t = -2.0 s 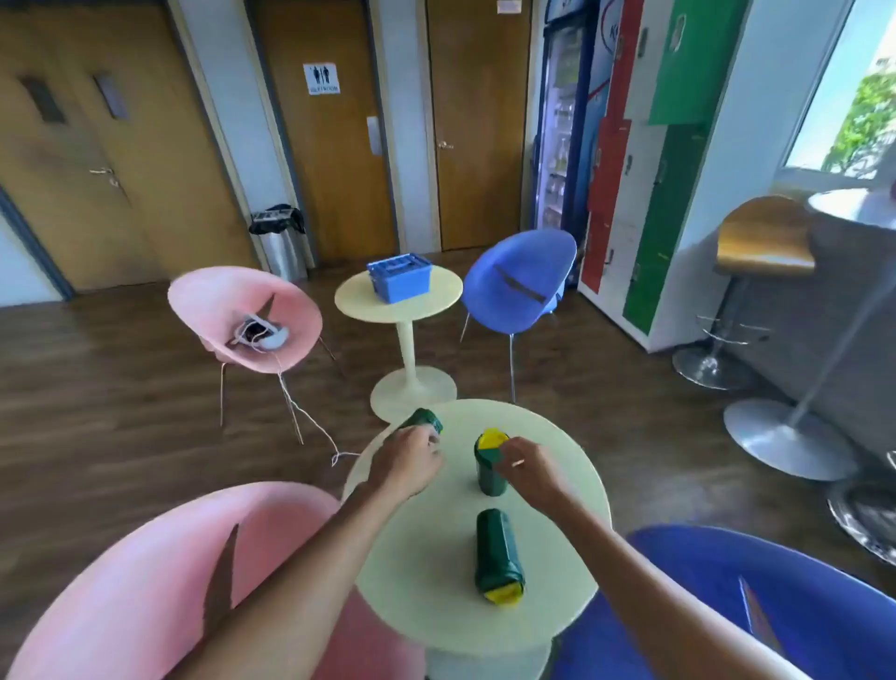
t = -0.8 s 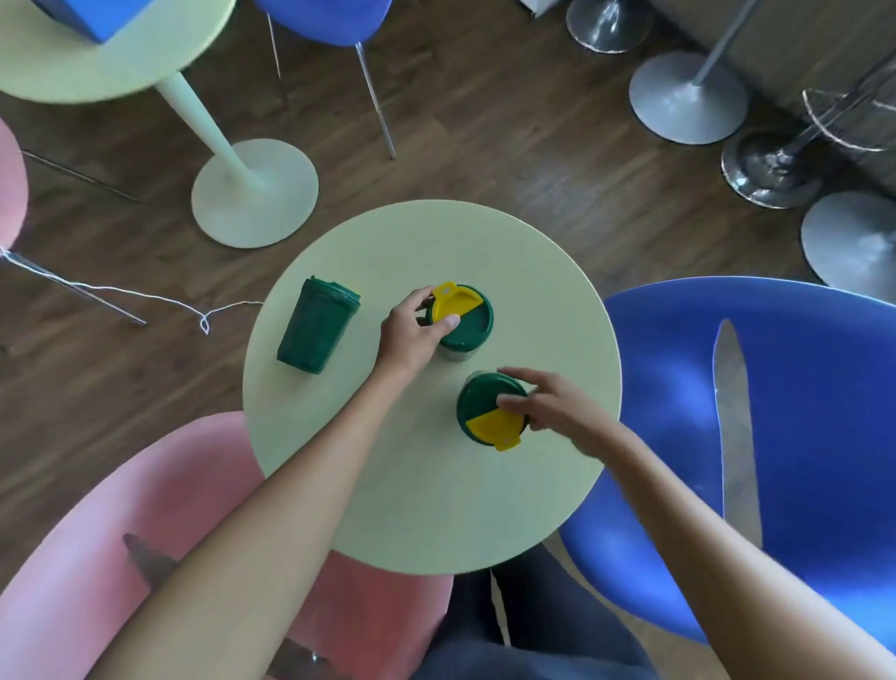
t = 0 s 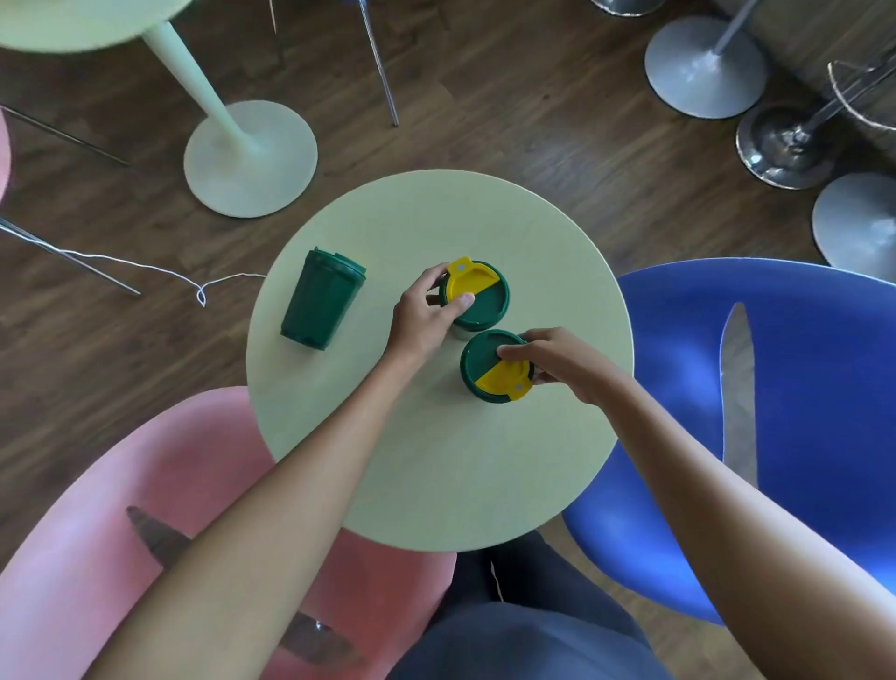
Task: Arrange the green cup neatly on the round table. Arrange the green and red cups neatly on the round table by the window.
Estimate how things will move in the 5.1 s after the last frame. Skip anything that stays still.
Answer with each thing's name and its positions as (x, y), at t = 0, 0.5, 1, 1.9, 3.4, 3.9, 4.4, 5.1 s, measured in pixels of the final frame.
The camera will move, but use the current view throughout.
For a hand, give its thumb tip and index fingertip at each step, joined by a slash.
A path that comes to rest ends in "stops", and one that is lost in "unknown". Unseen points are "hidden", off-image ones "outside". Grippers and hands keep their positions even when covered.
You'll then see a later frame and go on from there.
green cup with yellow lid flap: (323, 299) (324, 289) (370, 293) (409, 341) (662, 516) hidden hidden hidden
green cup with yellow lid flap: (497, 366) (497, 366) (497, 366) (498, 371) (699, 519) hidden hidden hidden
left hand: (471, 296)/(456, 270) (357, 287)/(303, 246) (415, 318)/(355, 286) (414, 337)/(389, 319) outside outside outside outside
right hand: (498, 348)/(502, 350) (498, 349)/(502, 349) (497, 351)/(501, 351) (493, 363)/(508, 349) outside outside outside outside

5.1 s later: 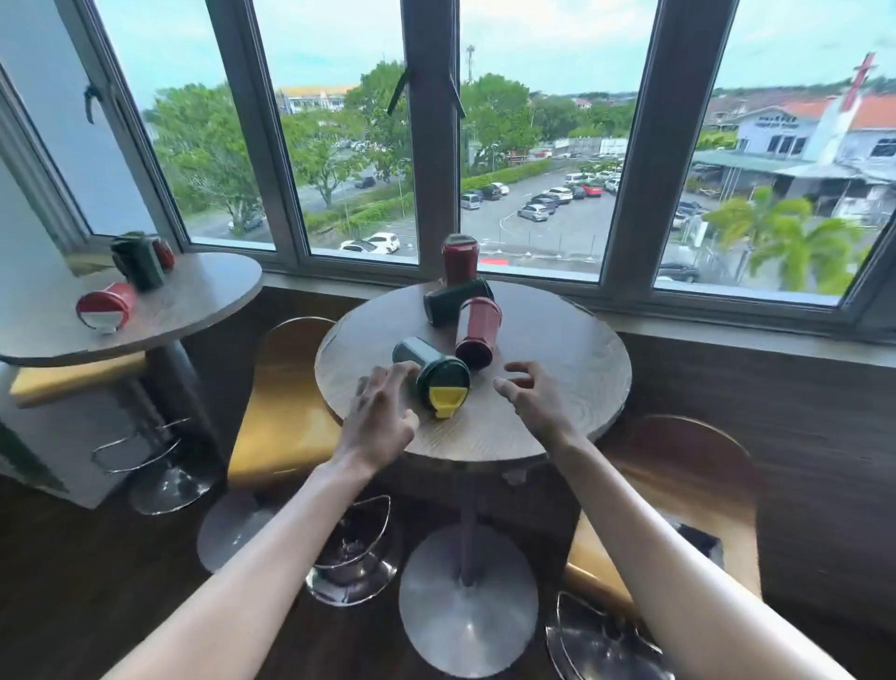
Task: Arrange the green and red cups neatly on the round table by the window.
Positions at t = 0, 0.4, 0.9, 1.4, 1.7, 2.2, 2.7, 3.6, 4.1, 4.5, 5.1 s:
dark green cup with yellow lid flap: (431, 376) (442, 382) (437, 339) (418, 325) (421, 325) (422, 329) (422, 328) (425, 331) (429, 335) stops
red cup with white lid flap: (477, 332) (471, 328) (475, 319) (468, 327) (462, 322) (464, 329) (469, 333) (461, 326) stops
dark green cup with yellow lid flap: (454, 301) (454, 301) (454, 301) (454, 301) (454, 301) (454, 301) (454, 301) (454, 301) (456, 297) (452, 283) (437, 280)
left hand: (404, 419)/(415, 371) (418, 398)/(450, 350) (424, 364)/(437, 320) (418, 343)/(421, 313) (426, 352)/(415, 320) stops
right hand: (493, 381)/(500, 372) (468, 315)/(497, 320) (459, 322)/(477, 344) (452, 320)/(473, 343) (441, 339)/(484, 328) (445, 359)/(484, 329) (448, 362)/(480, 339) (512, 319)/(511, 314) (467, 273)/(480, 302) (461, 276)/(471, 269) (447, 282)/(448, 272)

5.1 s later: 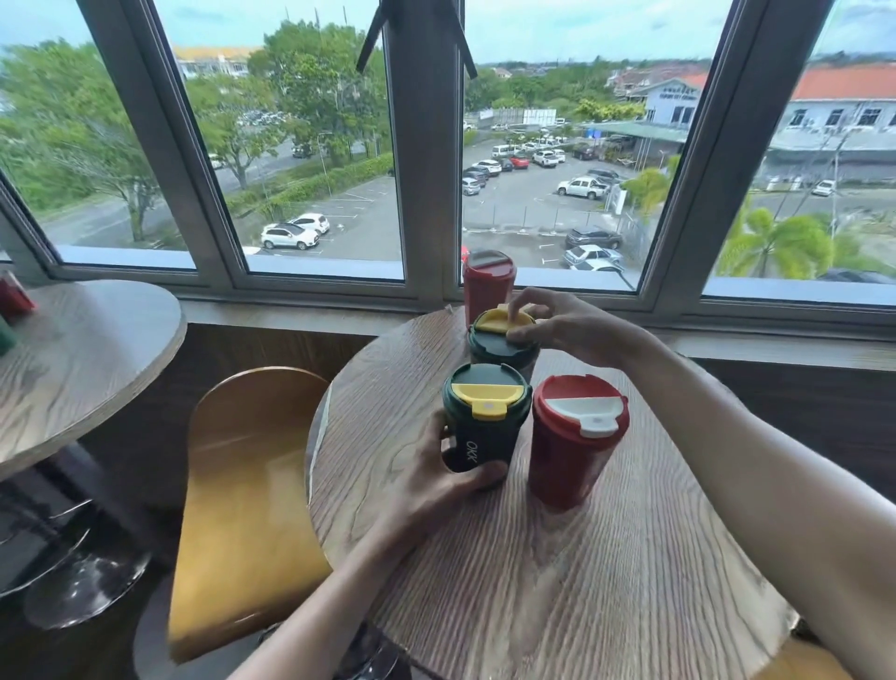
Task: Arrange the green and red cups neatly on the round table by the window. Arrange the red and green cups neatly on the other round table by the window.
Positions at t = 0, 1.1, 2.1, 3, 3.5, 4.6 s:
red cup with white lid flap: (489, 282) (490, 282) (570, 333) (574, 353) (574, 353) hidden
left hand: (498, 470)/(469, 415) (491, 325)/(475, 310) (485, 336)/(488, 327) (452, 313)/(446, 314) (256, 392)/(269, 387) outside
right hand: (511, 341)/(509, 324) (506, 265)/(503, 251) (570, 315)/(561, 306) (585, 314)/(585, 296) (349, 361)/(341, 348) outside

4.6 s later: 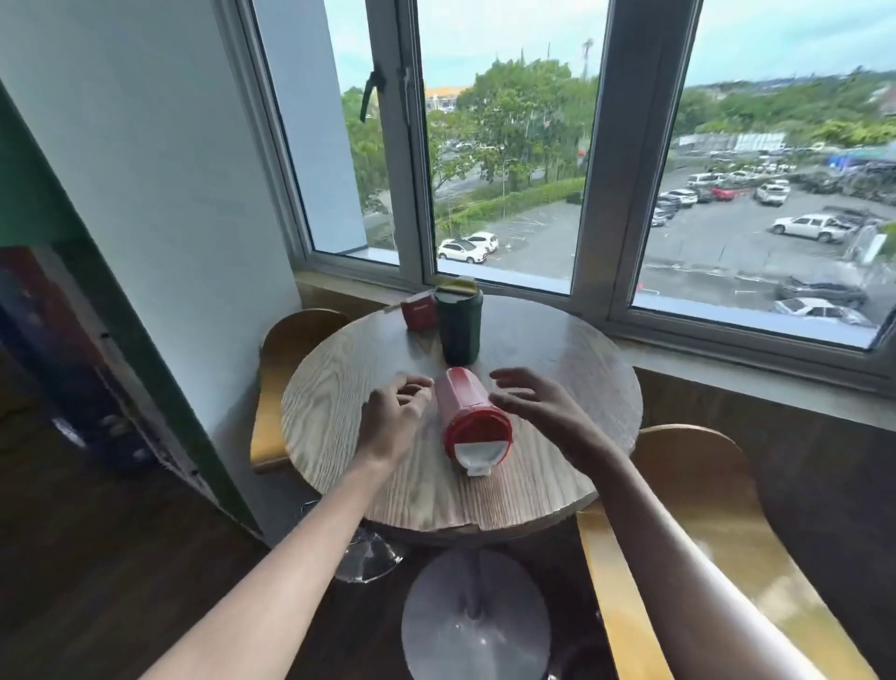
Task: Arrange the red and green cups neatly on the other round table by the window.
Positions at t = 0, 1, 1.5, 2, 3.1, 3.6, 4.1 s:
red cup with white lid flap: (472, 418) (444, 351) (447, 346) (445, 346) (445, 346) (447, 345) (472, 354)
dark green cup with yellow lid flap: (458, 321) (456, 317) (456, 316) (441, 309) (440, 293) stops
red cup with white lid flap: (420, 311) (420, 311) (420, 311) (451, 308) (420, 334) (426, 338) (429, 339)
left hand: (424, 391)/(431, 386) (443, 290)/(456, 290) (447, 290)/(456, 287) (450, 298)/(439, 287) (410, 353)/(395, 305) (407, 358)/(405, 322) (409, 364)/(406, 333)
right hand: (489, 397)/(488, 379) (444, 331)/(455, 341) (445, 307)/(468, 336) (449, 299)/(453, 295) (454, 283)/(464, 287) (436, 326)/(465, 326) (432, 380)/(470, 348)

